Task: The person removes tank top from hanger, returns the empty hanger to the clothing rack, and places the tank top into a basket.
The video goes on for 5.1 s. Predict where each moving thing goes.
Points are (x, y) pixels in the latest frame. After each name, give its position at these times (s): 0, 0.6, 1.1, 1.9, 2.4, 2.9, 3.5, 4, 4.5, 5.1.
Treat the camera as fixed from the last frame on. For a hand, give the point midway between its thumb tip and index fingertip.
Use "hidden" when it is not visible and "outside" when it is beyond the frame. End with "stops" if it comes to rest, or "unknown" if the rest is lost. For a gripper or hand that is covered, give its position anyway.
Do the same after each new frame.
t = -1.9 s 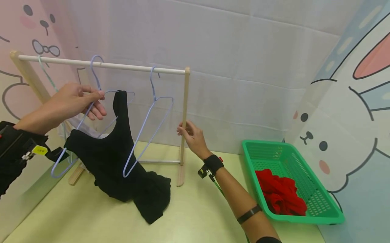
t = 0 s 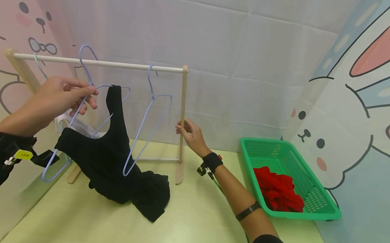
black tank top: (112, 163) (108, 166) (104, 176) (100, 190) (99, 194) (97, 198) (96, 203) (97, 205) (97, 207) (98, 209)
blue wire hanger: (90, 113) (85, 117) (80, 124) (75, 139) (76, 144) (74, 151) (72, 158) (73, 165) (74, 169) (77, 172)
left hand: (96, 91) (92, 94) (87, 99) (81, 116) (81, 122) (79, 130) (76, 139) (77, 146) (76, 150) (80, 152)

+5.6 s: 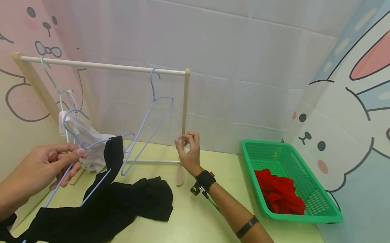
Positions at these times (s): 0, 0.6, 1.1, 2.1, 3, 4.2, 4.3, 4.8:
blue wire hanger: (81, 175) (85, 178) (90, 180) stops
left hand: (84, 157) (88, 162) (94, 164) (95, 164) (96, 166) (91, 171) stops
right hand: (176, 140) (159, 150) (140, 152) (120, 149) (121, 151) (130, 153) stops

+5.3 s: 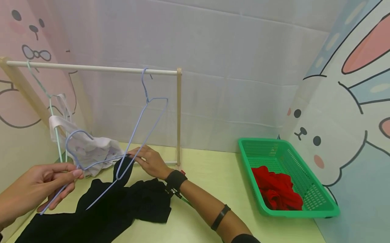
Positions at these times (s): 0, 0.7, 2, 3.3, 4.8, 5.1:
right hand: (129, 155) (132, 156) (134, 154) (133, 154) (130, 164) (129, 166)

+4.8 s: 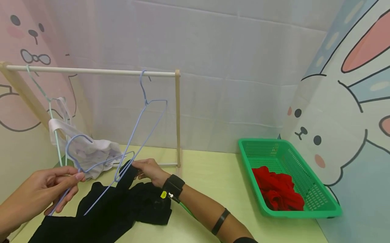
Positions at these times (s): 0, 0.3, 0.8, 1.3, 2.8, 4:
blue wire hanger: (83, 190) (84, 189) (85, 186) (85, 186) (85, 182) (83, 179)
left hand: (82, 179) (84, 178) (86, 173) (85, 172) (85, 166) (85, 163)
right hand: (130, 166) (129, 168) (121, 176) (107, 193) (91, 222) (82, 227)

